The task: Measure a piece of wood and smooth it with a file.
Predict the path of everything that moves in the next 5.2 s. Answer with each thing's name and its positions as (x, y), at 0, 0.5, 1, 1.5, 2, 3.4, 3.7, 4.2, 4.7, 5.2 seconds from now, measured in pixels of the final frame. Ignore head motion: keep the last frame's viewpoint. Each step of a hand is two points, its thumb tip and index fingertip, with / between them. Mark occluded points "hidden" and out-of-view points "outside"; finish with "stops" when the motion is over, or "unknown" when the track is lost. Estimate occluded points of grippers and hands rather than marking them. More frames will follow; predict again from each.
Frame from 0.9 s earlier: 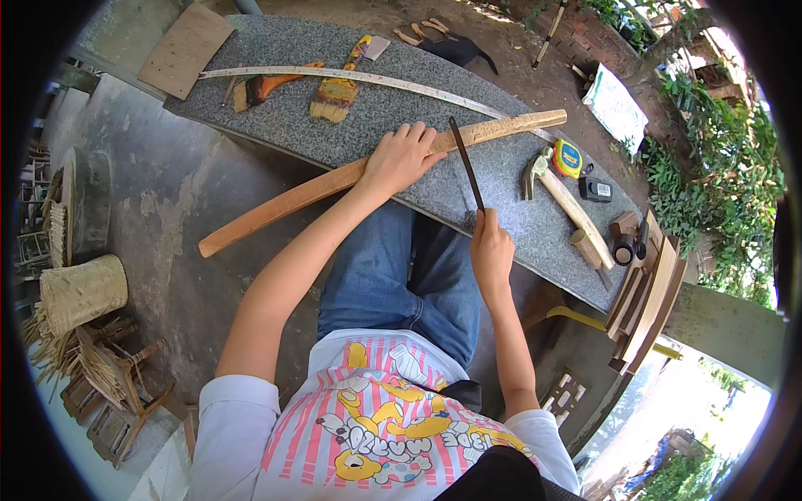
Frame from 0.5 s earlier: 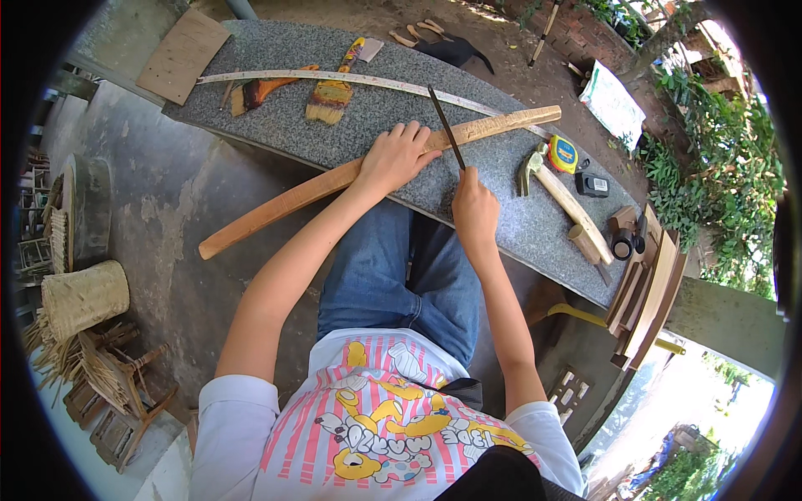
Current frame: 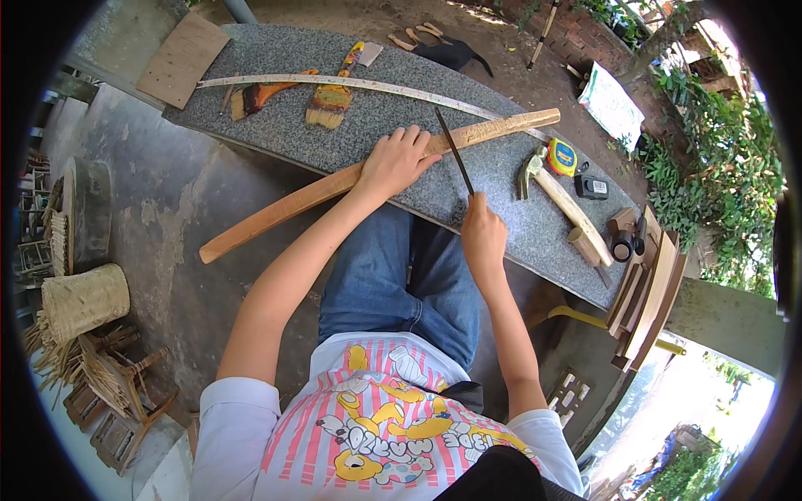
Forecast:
thin dark metal file blade: (456, 153) (463, 170) (454, 144) (450, 133) (452, 136) (483, 156) (469, 168) (467, 170) (463, 166) (453, 165)
yellow tape measure with extended tape: (388, 88) (388, 88) (388, 88) (388, 88) (388, 88) (386, 124) (384, 110) stops
right hand: (473, 208)/(473, 208) (477, 222)/(479, 224) (473, 194)/(475, 193) (468, 179)/(471, 178) (470, 184)/(473, 186) (489, 203)/(491, 211) (482, 214)/(485, 218) (481, 218)/(485, 224) (477, 214)/(480, 220) (472, 213)/(475, 216)

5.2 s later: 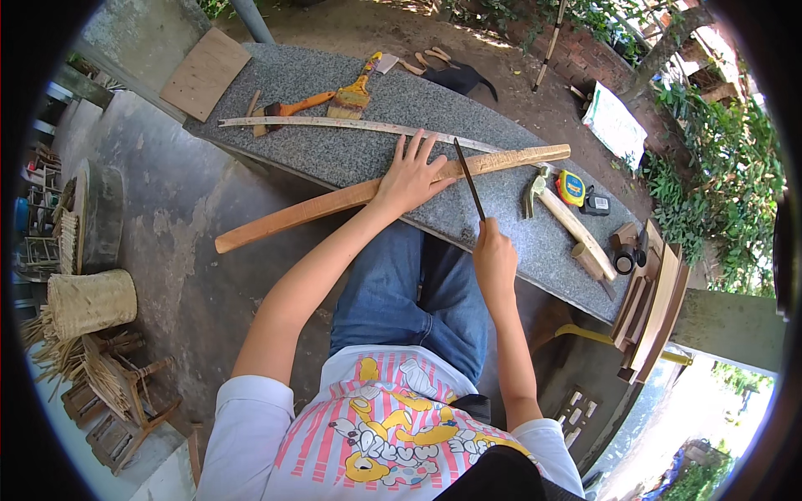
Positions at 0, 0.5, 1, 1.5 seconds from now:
long wooden stick: (382, 187) (429, 168) (431, 167) (448, 166)
thin dark metal file blade: (471, 183) (470, 177) (475, 181) (515, 232)
left hand: (457, 180)/(444, 158) (450, 176)/(441, 154) (451, 177)/(442, 153) (455, 179)/(457, 144)
right hand: (488, 229)/(490, 232) (478, 228)/(482, 223) (481, 216)/(484, 211) (575, 215)/(596, 195)

